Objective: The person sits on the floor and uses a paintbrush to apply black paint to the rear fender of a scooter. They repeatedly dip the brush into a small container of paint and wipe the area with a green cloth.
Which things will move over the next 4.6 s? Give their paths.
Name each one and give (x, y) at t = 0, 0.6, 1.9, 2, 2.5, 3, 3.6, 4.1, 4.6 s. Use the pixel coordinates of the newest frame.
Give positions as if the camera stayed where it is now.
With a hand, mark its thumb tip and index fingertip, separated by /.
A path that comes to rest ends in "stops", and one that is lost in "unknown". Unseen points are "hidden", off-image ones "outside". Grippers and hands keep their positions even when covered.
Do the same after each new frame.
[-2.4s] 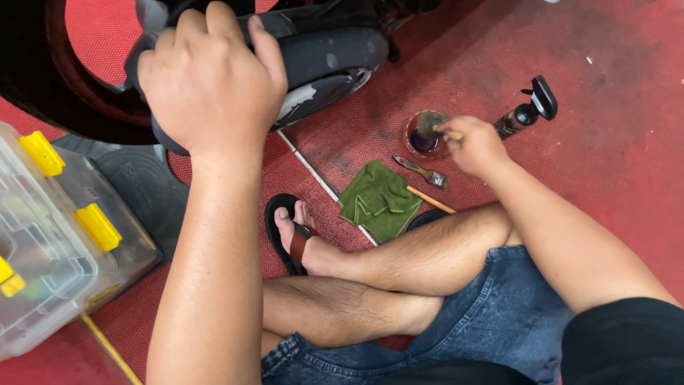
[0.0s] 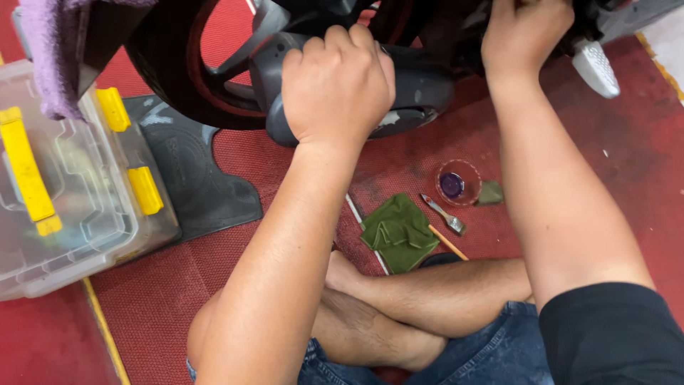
round wooden-handled paintbrush: hidden (547, 140) (497, 85) (471, 122) (401, 37) (424, 32) (430, 12) (434, 7) (445, 31)
left hand: (372, 47)/(354, 56) (360, 44)/(341, 54) (328, 36)/(319, 15) (323, 34)/(317, 15) (326, 32)/(324, 15) (352, 33)/(348, 9) (359, 35)/(354, 10) (356, 40)/(353, 16) (359, 43)/(355, 21)
right hand: outside (540, 142)/(540, 139) (492, 96)/(495, 89) (481, 115)/(484, 109) (400, 49)/(397, 36) (414, 31)/(412, 29) outside (420, 0)/(429, 12) (431, 5)/outside

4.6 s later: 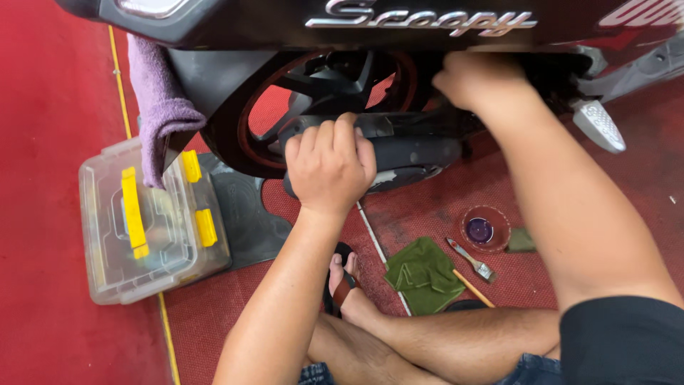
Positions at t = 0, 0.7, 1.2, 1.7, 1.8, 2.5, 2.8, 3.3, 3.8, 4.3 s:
round wooden-handled paintbrush: (453, 100) (465, 132) (400, 93) (374, 86) (374, 87) (496, 123) (541, 212) (519, 218) (487, 229) (501, 219)
left hand: (355, 129)/(351, 114) (354, 128)/(350, 116) (346, 123)/(337, 105) (342, 123)/(333, 107) (341, 122)/(333, 107) (336, 125)/(323, 110) (339, 124)/(331, 113) (338, 138)/(333, 125) (337, 148)/(335, 133) (340, 150)/(337, 135)
right hand: (440, 79)/(455, 71) (472, 126)/(479, 122) (397, 88)/(405, 87) (373, 79)/(376, 82) (379, 75)/(380, 79) (503, 111)/(512, 110) (545, 205)/(544, 203) (516, 211)/(529, 212) (488, 229)/(488, 222) (502, 227)/(497, 215)

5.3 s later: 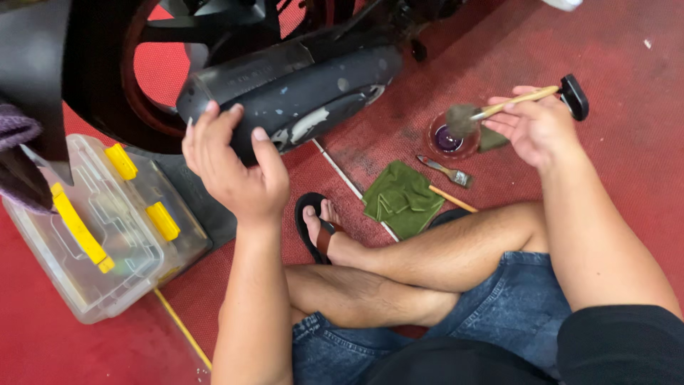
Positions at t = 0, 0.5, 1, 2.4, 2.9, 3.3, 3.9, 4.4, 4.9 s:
round wooden-handled paintbrush: (499, 107) (473, 119) (451, 126) (263, 42) (221, 33) (260, 38) (290, 28) (198, 22) outside
left hand: (257, 131)/(238, 112) (261, 139)/(243, 121) (261, 139)/(244, 122) (227, 152)/(208, 139) (184, 155)/(161, 145) (187, 142)/(164, 131) (203, 131)/(165, 111) (206, 128)/(146, 109) (209, 129)/(150, 107)
right hand: (510, 103)/(516, 88) (476, 116)/(478, 103) (458, 132)/(458, 117) (276, 33)/(267, 13) (228, 51)/(221, 26) (259, 52)/(245, 37) (297, 43)/(288, 21) (204, 30)/(199, 18) (272, 17)/outside

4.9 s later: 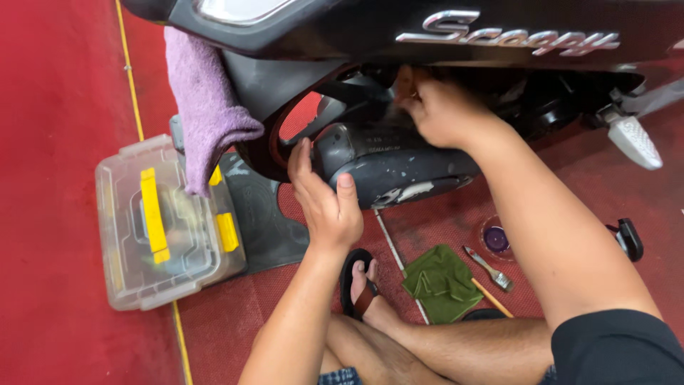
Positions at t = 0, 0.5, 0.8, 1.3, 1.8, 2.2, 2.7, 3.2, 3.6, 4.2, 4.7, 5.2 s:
round wooden-handled paintbrush: (402, 92) (412, 93) (414, 104) (414, 96) (393, 90) (427, 96) (428, 104) (373, 101) (394, 119) (468, 114) (496, 121) (372, 110)
left hand: (347, 175)/(303, 143) (349, 176)/(306, 144) (352, 174)/(311, 142) (344, 177)/(311, 143) (346, 174)/(313, 140) (350, 173)/(318, 139) (351, 174)/(320, 139) (352, 175)/(310, 141) (352, 175)/(311, 143) (348, 174)/(310, 141) (347, 175)/(311, 141) (271, 170)/(275, 147)
right hand: (404, 105)/(405, 82) (410, 103)/(409, 94) (416, 107)/(418, 102) (399, 105)/(401, 97) (397, 105)/(399, 103) (439, 104)/(439, 95) (428, 118)/(436, 114) (366, 108)/(371, 112) (389, 125)/(382, 124) (453, 127)/(448, 122) (484, 128)/(483, 125) (365, 121)/(363, 117)

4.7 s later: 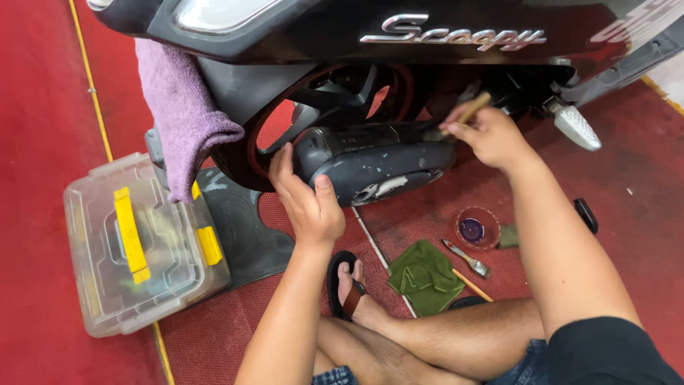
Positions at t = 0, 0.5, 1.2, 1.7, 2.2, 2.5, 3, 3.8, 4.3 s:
round wooden-handled paintbrush: (457, 119) (343, 113) (280, 203) (382, 105) (355, 114) (347, 107) (316, 115) (313, 121) (358, 100)
left hand: (324, 175)/(287, 146) (250, 177)/(252, 156) (225, 178)/(233, 162) (234, 173)/(242, 162) (231, 175)/(241, 165) (232, 172)/(240, 162) (235, 169)/(238, 158) (239, 171)/(253, 165) (239, 168)/(250, 161)
right hand: (447, 126)/(446, 123) (337, 123)/(335, 120) (293, 204)/(279, 202) (374, 114)/(374, 108) (347, 128)/(346, 116) (342, 115)/(345, 101) (317, 128)/(317, 123) (318, 132)/(316, 129) (345, 100)/(354, 94)

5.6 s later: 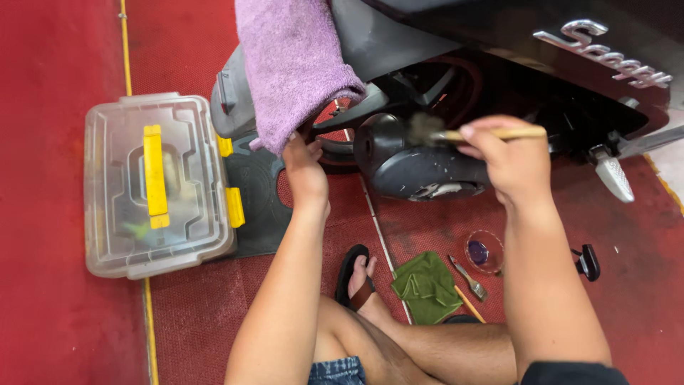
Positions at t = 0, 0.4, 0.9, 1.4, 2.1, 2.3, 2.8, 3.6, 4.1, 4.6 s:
round wooden-handled paintbrush: (473, 134) (499, 137) (522, 252) (505, 257) (508, 251) (528, 251) (449, 255) (370, 208) (364, 179) (379, 165)
left hand: (290, 136)/(301, 130) (295, 144)/(304, 142) (320, 153)/(320, 152) (360, 196)/(344, 189) (379, 212)/(356, 194) (395, 230)/(379, 227) (454, 246)/(455, 262) (288, 168)/(278, 157) (264, 164)/(258, 153) (266, 164)/(262, 153)
right hand: (467, 125)/(467, 126) (499, 137)/(505, 137) (515, 245)/(519, 243) (497, 256)/(495, 249) (510, 249)/(512, 241) (541, 248)/(538, 245) (470, 267)/(458, 261) (368, 208)/(359, 210) (370, 182)/(347, 187) (382, 167)/(357, 166)

